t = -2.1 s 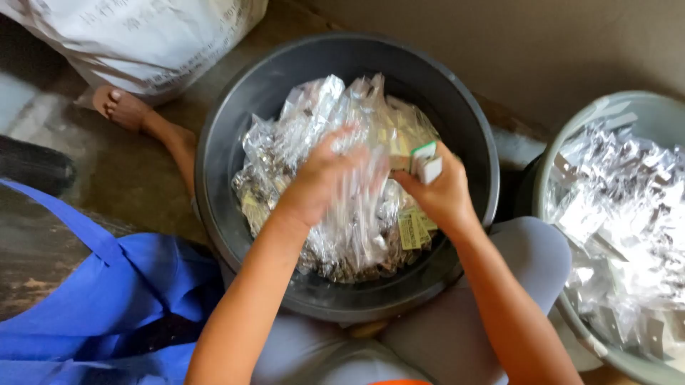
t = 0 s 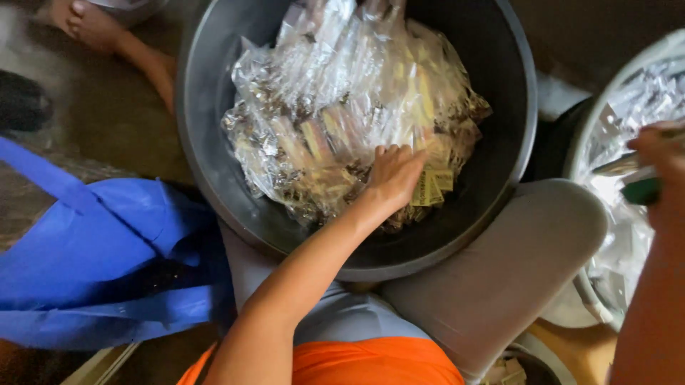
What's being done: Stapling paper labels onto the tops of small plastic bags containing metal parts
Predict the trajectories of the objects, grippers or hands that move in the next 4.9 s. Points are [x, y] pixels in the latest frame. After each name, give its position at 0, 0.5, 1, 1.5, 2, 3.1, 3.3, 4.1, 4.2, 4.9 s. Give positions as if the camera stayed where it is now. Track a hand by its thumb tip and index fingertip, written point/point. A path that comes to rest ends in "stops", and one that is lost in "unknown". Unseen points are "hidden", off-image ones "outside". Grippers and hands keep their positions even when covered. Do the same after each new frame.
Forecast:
green and white stapler: [640, 171] [432, 131] [464, 122] [526, 116] [557, 117] [503, 76] [532, 78] [611, 83] [618, 83] [502, 100]
printed paper label: [426, 182] [410, 164] [448, 151] [442, 122] [432, 99] [434, 134] [434, 111] [537, 59] [545, 56] [444, 108]
small clear bag of metal parts: hidden hidden [334, 142] [376, 75] [424, 134] [432, 164] [422, 150] [492, 91] [489, 100] [439, 136]
small clear bag of metal parts: hidden hidden hidden hidden hidden hidden hidden [377, 134] [381, 135] [390, 77]
left hand: [404, 173]/[417, 167] [408, 151]/[411, 142] [321, 130]/[332, 159] [373, 79]/[360, 77] [436, 119]/[412, 36] [437, 145]/[440, 130] [429, 110]/[423, 117] [371, 114]/[368, 126] [384, 111]/[385, 119] [383, 83]/[377, 78]
right hand: [644, 141]/[654, 129] [424, 157]/[432, 132] [464, 142]/[478, 123] [487, 129]/[497, 115] [484, 119]/[530, 101] [505, 48]/[490, 77] [512, 56]/[508, 58] [566, 78]/[589, 63] [576, 77]/[595, 67] [466, 110]/[490, 95]

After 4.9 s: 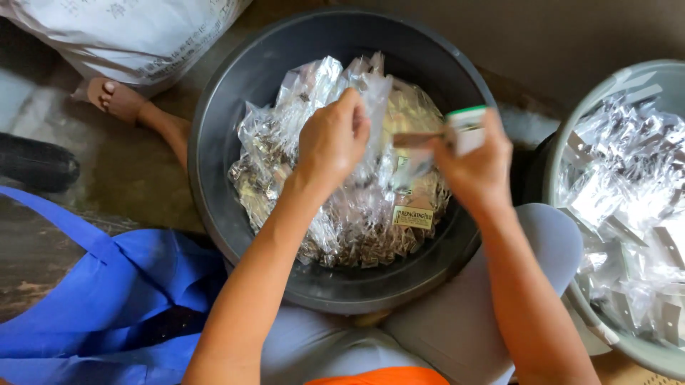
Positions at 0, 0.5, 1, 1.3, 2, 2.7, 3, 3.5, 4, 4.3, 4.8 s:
green and white stapler: [463, 130] [483, 137] [485, 143] [456, 116] [481, 125] [537, 121] [445, 163] [466, 149] [477, 159] [510, 134] [438, 94]
printed paper label: [417, 140] [405, 136] [409, 140] [406, 163] [431, 120] [480, 102] [391, 165] [374, 141] [391, 169] [394, 152] [389, 151]
small clear bag of metal parts: [415, 164] [397, 157] [394, 199] [401, 191] [400, 147] [445, 129] [384, 185] [381, 163] [393, 203] [383, 185] [387, 192]
small clear bag of metal parts: [369, 118] [370, 145] [382, 221] [399, 195] [396, 153] [442, 133] [384, 188] [381, 167] [393, 206] [383, 188] [387, 196]
small clear bag of metal parts: hidden hidden hidden hidden hidden [359, 177] [351, 122] [369, 148] [393, 195] [380, 185] [387, 192]
left hand: [364, 122]/[359, 119] [408, 162]/[381, 103] [395, 164]/[405, 158] [410, 165]/[403, 156] [391, 131]/[382, 122] [347, 172]/[344, 174] [363, 127]/[348, 127] [395, 166]/[372, 99] [407, 196]/[417, 166] [387, 167]/[389, 148] [389, 163]/[390, 145]
right hand: [436, 140]/[453, 127] [434, 149]/[458, 132] [439, 147]/[462, 143] [437, 96]/[442, 125] [443, 134]/[466, 112] [503, 122]/[520, 109] [407, 176]/[423, 163] [412, 160]/[443, 145] [432, 173]/[454, 154] [485, 114]/[506, 110] [410, 74]/[422, 109]

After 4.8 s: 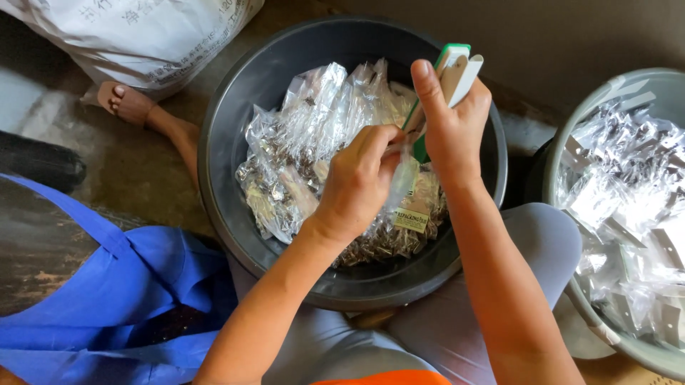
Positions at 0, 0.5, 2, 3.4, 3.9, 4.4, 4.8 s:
green and white stapler: [447, 88] [459, 105] [428, 158] hidden hidden [617, 198] [460, 139]
yellowish printed paper label: [410, 219] [410, 219] [410, 219] [410, 219] [410, 219] [424, 184] [418, 136]
left hand: [400, 155]/[402, 136] [386, 152]/[381, 151] [372, 160]/[371, 150] [372, 219]/[378, 204] [387, 201]/[395, 194] [412, 197]/[405, 196] [365, 180]/[363, 179]
right hand: [421, 69]/[431, 103] [451, 82]/[446, 96] [410, 160]/[425, 144] unknown

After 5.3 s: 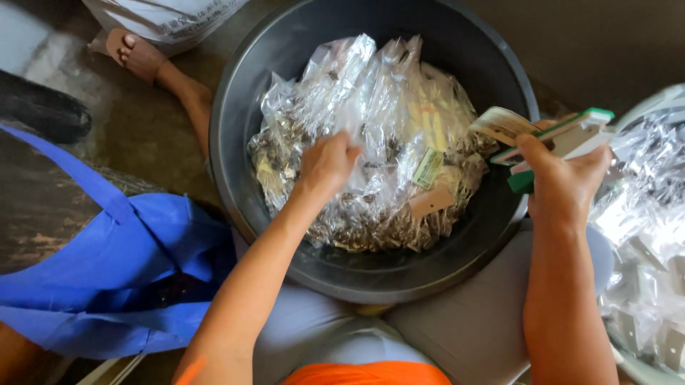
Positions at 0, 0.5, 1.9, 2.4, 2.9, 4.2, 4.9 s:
green and white stapler: [557, 144] [503, 131] [560, 93] [521, 105] [554, 127] [565, 141] [560, 166]
yellowish printed paper label: [503, 126] [444, 124] [455, 140] [430, 143] [480, 122] [454, 133] [453, 165]
small clear bag of metal parts: [355, 144] [434, 102] [450, 155] [410, 190] [431, 147] [434, 171] [428, 205]
small clear bag of metal parts: hidden hidden hidden hidden [370, 131] [441, 123] [428, 202]
left hand: [355, 149]/[345, 152] [423, 122]/[414, 129] [431, 145]/[441, 146] [429, 149]/[424, 144] [370, 124]/[363, 128] [436, 163]/[413, 104] [429, 176]/[431, 132]
right hand: [526, 140]/[547, 128] [459, 133]/[483, 124] [538, 78]/[528, 77] [516, 85]/[496, 90] [505, 133]/[521, 117] [493, 145]/[537, 130] [494, 175]/[527, 160]

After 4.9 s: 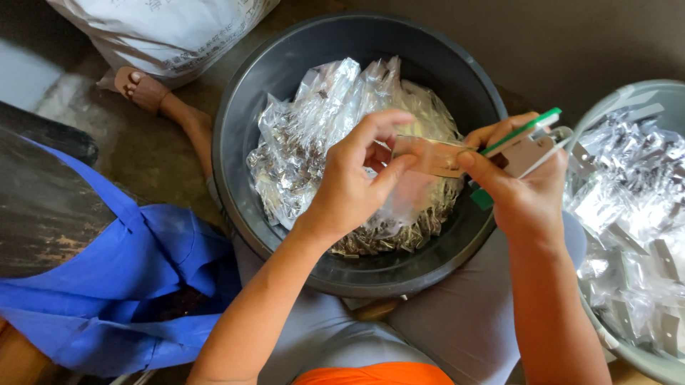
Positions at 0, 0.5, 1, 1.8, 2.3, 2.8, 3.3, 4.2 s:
green and white stapler: [521, 150] [504, 120] [484, 116] [550, 131] [549, 135] [548, 145] [558, 139] [509, 149]
yellowish printed paper label: [431, 156] [448, 153] [441, 157] [498, 115] [501, 113] [524, 110] [505, 123] [436, 133]
small clear bag of metal parts: [412, 192] [438, 186] [439, 190] [463, 129] [456, 141] [471, 132] [472, 141] [426, 158]
small clear bag of metal parts: [412, 189] [438, 186] [439, 190] [466, 129] [461, 141] [475, 132] [475, 141] [426, 158]
small clear bag of metal parts: hidden hidden hidden hidden hidden hidden [369, 170] [444, 56]
left hand: [411, 165]/[408, 125] [449, 154]/[444, 156] [438, 166]/[442, 163] [390, 127]/[390, 126] [369, 159]/[350, 150] [395, 153]/[388, 152] [373, 133]/[367, 130] [440, 83]/[433, 59]
right hand: [468, 163]/[494, 147] [502, 101]/[497, 109] [467, 95]/[469, 123] [519, 134]/[534, 120] [522, 136]/[544, 120] [546, 133]/[543, 118] [528, 142]/[546, 130] [464, 148]/[487, 139]

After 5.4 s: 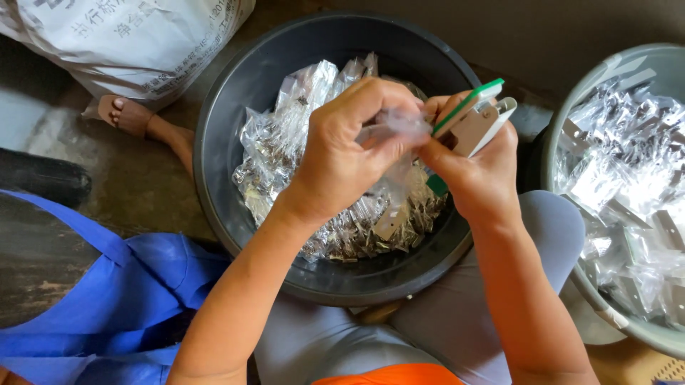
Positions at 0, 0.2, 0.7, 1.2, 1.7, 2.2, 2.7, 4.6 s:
green and white stapler: [471, 123] [474, 125] [467, 126] [477, 133] [464, 100] [451, 102] [489, 126] hidden
yellowish printed paper label: [401, 128] [396, 130] [409, 160] [396, 136] [403, 149] [402, 151] [408, 140] hidden
small clear bag of metal parts: [396, 169] [387, 170] [398, 181] [403, 168] [403, 185] [408, 182] [410, 174] hidden
small clear bag of metal parts: [396, 169] [387, 170] [398, 181] [403, 168] [403, 185] [408, 182] [410, 174] hidden
small clear bag of metal parts: [394, 139] [387, 154] [401, 174] [400, 165] [403, 185] [408, 182] [410, 174] hidden
left hand: [425, 138]/[414, 119] [392, 142]/[410, 120] [390, 153]/[420, 146] [410, 150]/[404, 109] [417, 149]/[407, 147] [412, 153]/[399, 154] [398, 145]/[377, 132] [392, 227]/[397, 209]
right hand: [421, 147]/[439, 125] [423, 152]/[441, 127] [429, 146]/[434, 127] [430, 150]/[455, 131] [460, 71]/[455, 97] [425, 79]/[433, 110] [447, 139]/[465, 128] unknown

